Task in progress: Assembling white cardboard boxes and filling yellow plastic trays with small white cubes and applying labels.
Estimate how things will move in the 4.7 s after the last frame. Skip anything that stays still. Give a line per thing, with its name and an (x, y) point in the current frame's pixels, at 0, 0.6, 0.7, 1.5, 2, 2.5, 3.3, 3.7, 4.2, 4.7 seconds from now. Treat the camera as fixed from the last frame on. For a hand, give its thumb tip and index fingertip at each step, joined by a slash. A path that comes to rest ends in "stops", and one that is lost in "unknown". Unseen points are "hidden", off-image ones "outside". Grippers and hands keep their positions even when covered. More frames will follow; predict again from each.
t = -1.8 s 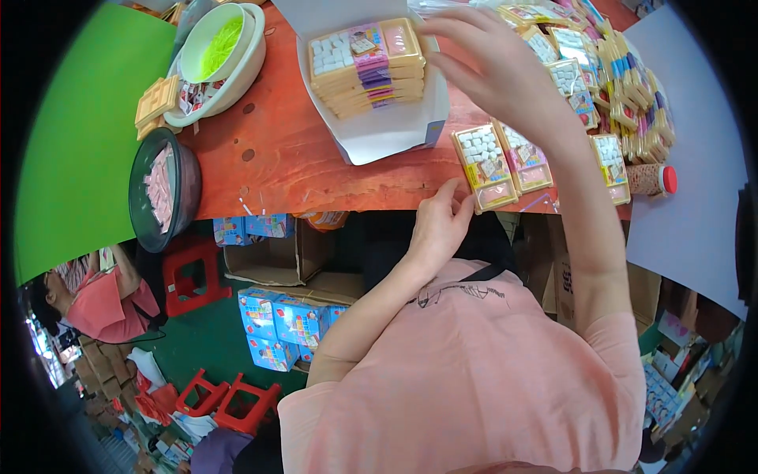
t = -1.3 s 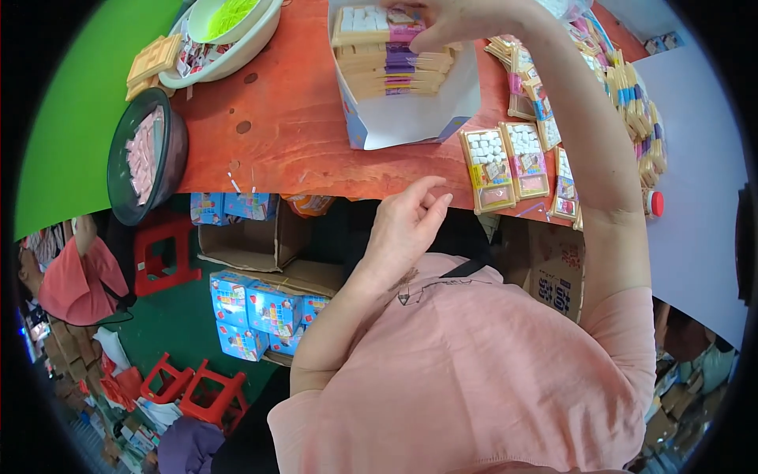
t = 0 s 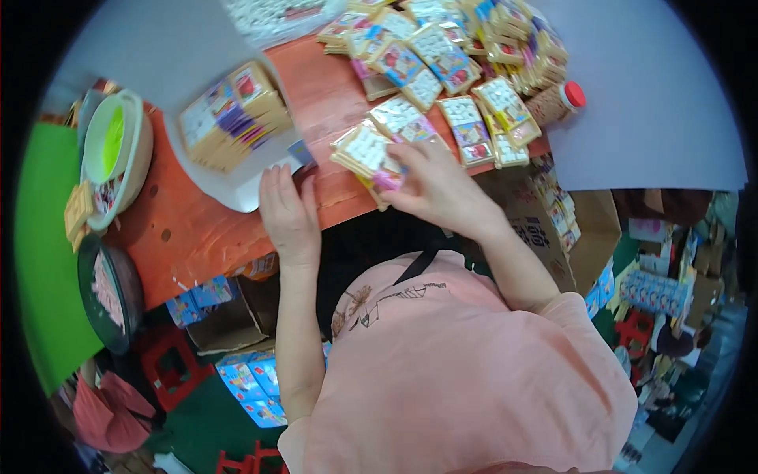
open cardboard display box: (237, 133) (213, 144) (212, 142) (207, 149) stops
candy tray with pink label: (379, 164) (357, 146) (352, 139) (359, 143) (359, 142) (359, 142) (359, 142) (371, 137) stops
left hand: (305, 179)/(289, 168) (262, 175)/(254, 170) (255, 179)/(234, 172) (190, 257)/(184, 253) (110, 184)/(101, 189) (99, 221)/(98, 217) (382, 199)/(369, 187) (384, 182)/(376, 163) (381, 182)/(376, 165) (381, 176)/(375, 160)
right hand: (396, 198)/(396, 150) (360, 182)/(368, 134) (352, 176)/(360, 127) (354, 176)/(340, 149) (354, 210)/(338, 198) (334, 225)/(320, 218) (419, 208)/(415, 205) (415, 163)/(414, 152) (406, 169)/(408, 159) (408, 163)/(408, 151)

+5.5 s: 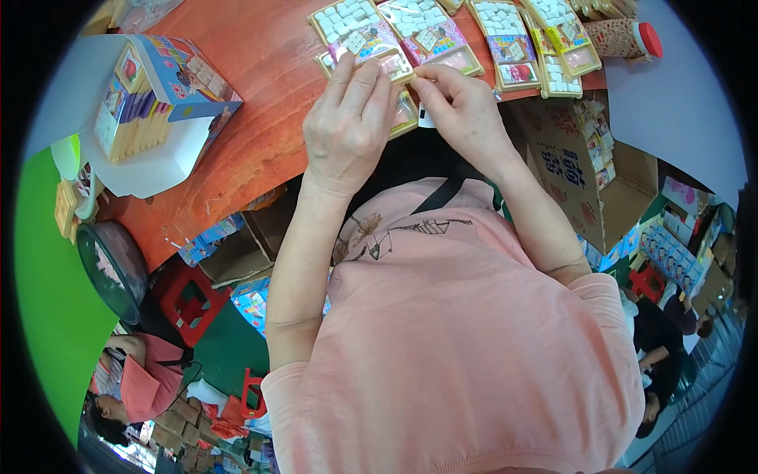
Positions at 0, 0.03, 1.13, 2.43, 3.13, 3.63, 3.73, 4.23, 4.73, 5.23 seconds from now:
candy tray with pink label: (361, 39) (362, 38) (363, 28) (349, 35) (392, 46) (382, 51) stops
candy tray with yellow label: (563, 34) (563, 34) (563, 34) (563, 34) (563, 34) (564, 27) (563, 30) (557, 24) (567, 39) (404, 76)
small red and white sachet: (426, 117) (428, 115) (414, 108) (410, 103) hidden hidden hidden hidden hidden hidden
left hand: (388, 93)/(385, 73) (388, 93)/(385, 73) (380, 84)/(380, 61) (364, 94)/(372, 68) (402, 113)/(407, 90) (390, 114)/(397, 99) (387, 113)/(392, 97) (500, 122)/(511, 95) (516, 125)/(513, 76) (365, 73)/(352, 62)
right hand: (414, 83)/(413, 68) (415, 80)/(413, 67) (398, 71)/(387, 83) (388, 66)/(377, 74) (453, 74)/(460, 54) (566, 62)/(589, 61) (562, 63)/(593, 57) (548, 58)/(573, 57) (544, 79)/(569, 59) (492, 95)/(500, 79)

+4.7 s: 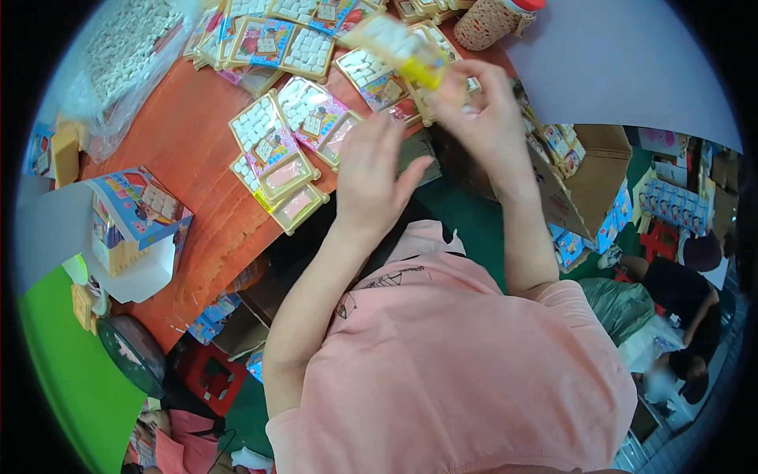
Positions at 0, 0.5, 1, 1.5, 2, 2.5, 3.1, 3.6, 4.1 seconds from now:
candy tray with yellow label: (409, 59) (274, 176) (277, 176) (259, 190) (238, 242) (230, 265) (219, 259) (228, 241) (214, 266)
small red and white sachet: hidden hidden (433, 125) (360, 199) (340, 225) (306, 275) (305, 264) (297, 269) (283, 281)
left hand: (419, 161)/(393, 117) (260, 175)/(255, 163) (270, 176)/(248, 174) (251, 199)/(240, 186) (236, 251)/(227, 245) (241, 257)/(234, 260) (268, 263)/(254, 258) (266, 263)/(241, 263) (250, 277)/(231, 277)
right hand: (429, 103)/(452, 68) (377, 146)/(382, 126) (431, 92)/(430, 78) (333, 174)/(333, 164) (311, 202)/(310, 194) (272, 259)/(277, 262) (272, 245)/(274, 250) (272, 254)/(266, 249) (254, 266)/(249, 253)

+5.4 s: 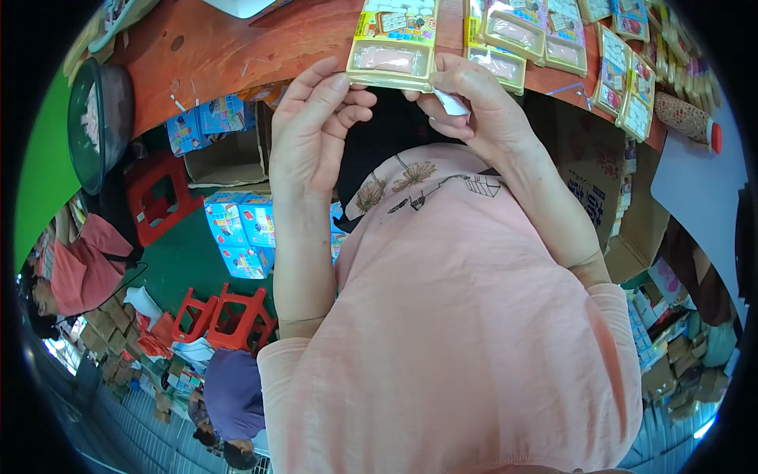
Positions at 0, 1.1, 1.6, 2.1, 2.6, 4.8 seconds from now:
candy tray with yellow label: (394, 33) (378, 30) (392, 24) (399, 20) (404, 16) (352, 32)
small red and white sachet: (451, 103) hidden hidden hidden (450, 85) (411, 89)
left hand: (338, 81)/(337, 62) (346, 76)/(318, 73) (365, 75)/(344, 66) (388, 65)/(375, 48) (409, 65)/(403, 49) (383, 79)/(370, 48)
right hand: (431, 74)/(407, 78) (404, 88)/(415, 67) (414, 77)/(406, 57) (407, 70)/(406, 57) (412, 71)/(422, 51) (393, 55)/(381, 54)

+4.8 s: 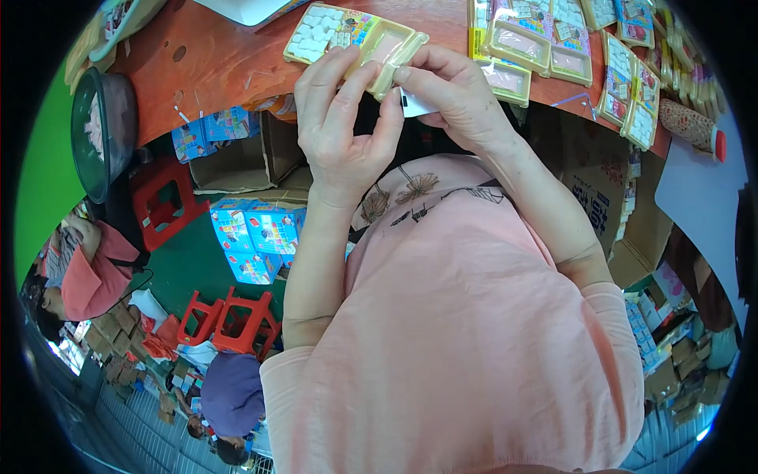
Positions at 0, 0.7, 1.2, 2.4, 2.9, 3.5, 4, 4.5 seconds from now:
candy tray with yellow label: (355, 45) (360, 38) (385, 22) (466, 55) (418, 55) (444, 36) stops
small red and white sachet: (416, 103) (421, 108) (453, 63) (466, 98) (461, 97) (483, 93) (488, 93) (500, 96)
left hand: (388, 94)/(374, 63) (397, 73)/(386, 55) (411, 55)/(405, 39) (436, 102)/(434, 81) (414, 80)/(415, 64) (451, 78)/(454, 67) stops
right hand: (397, 68)/(385, 67) (402, 67)/(398, 67) (444, 66)/(437, 31) (450, 95)/(452, 77) (439, 82)/(421, 78) (487, 90)/(498, 73) (487, 99)/(501, 77) (493, 109)/(487, 93)

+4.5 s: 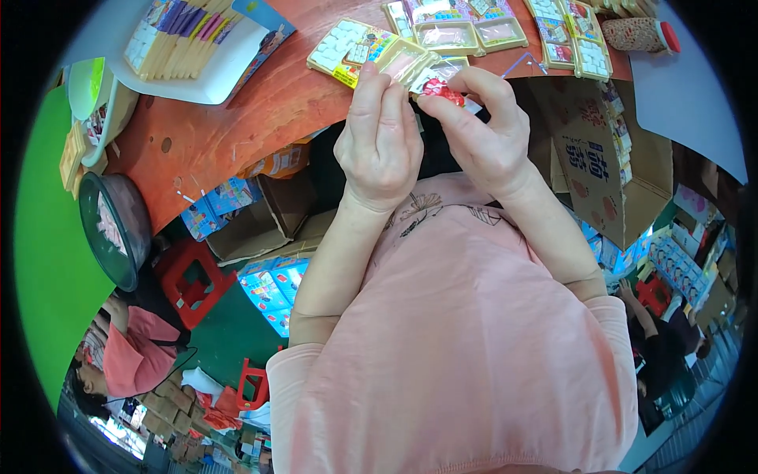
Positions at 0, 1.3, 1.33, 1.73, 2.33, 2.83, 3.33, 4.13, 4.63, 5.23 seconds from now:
candy tray with yellow label: (372, 59) (375, 75) (376, 75) (372, 73) (373, 75) (364, 72) (364, 77) (359, 83) (359, 84) (354, 82)
small red and white sachet: (443, 91) (422, 103) (421, 103) (415, 110) (420, 111) (410, 97) (404, 99) (395, 111) (394, 112) (382, 108)
left hand: (398, 92)/(392, 81) (407, 115)/(404, 103) (406, 116)/(403, 103) (401, 112)/(395, 101) (406, 116)/(401, 104) (396, 114)/(390, 102) (402, 122)/(398, 109) (393, 130)/(393, 118) (392, 134)/(390, 124) (382, 133)/(380, 121)
right hand: (444, 105)/(429, 94) (418, 97)/(424, 74) (416, 98)/(417, 81) (410, 106)/(411, 102) (412, 96)/(413, 97) (408, 98)/(406, 100) (402, 101)/(404, 110) (403, 115)/(400, 122) (399, 115)/(393, 120) (391, 127)/(388, 128)

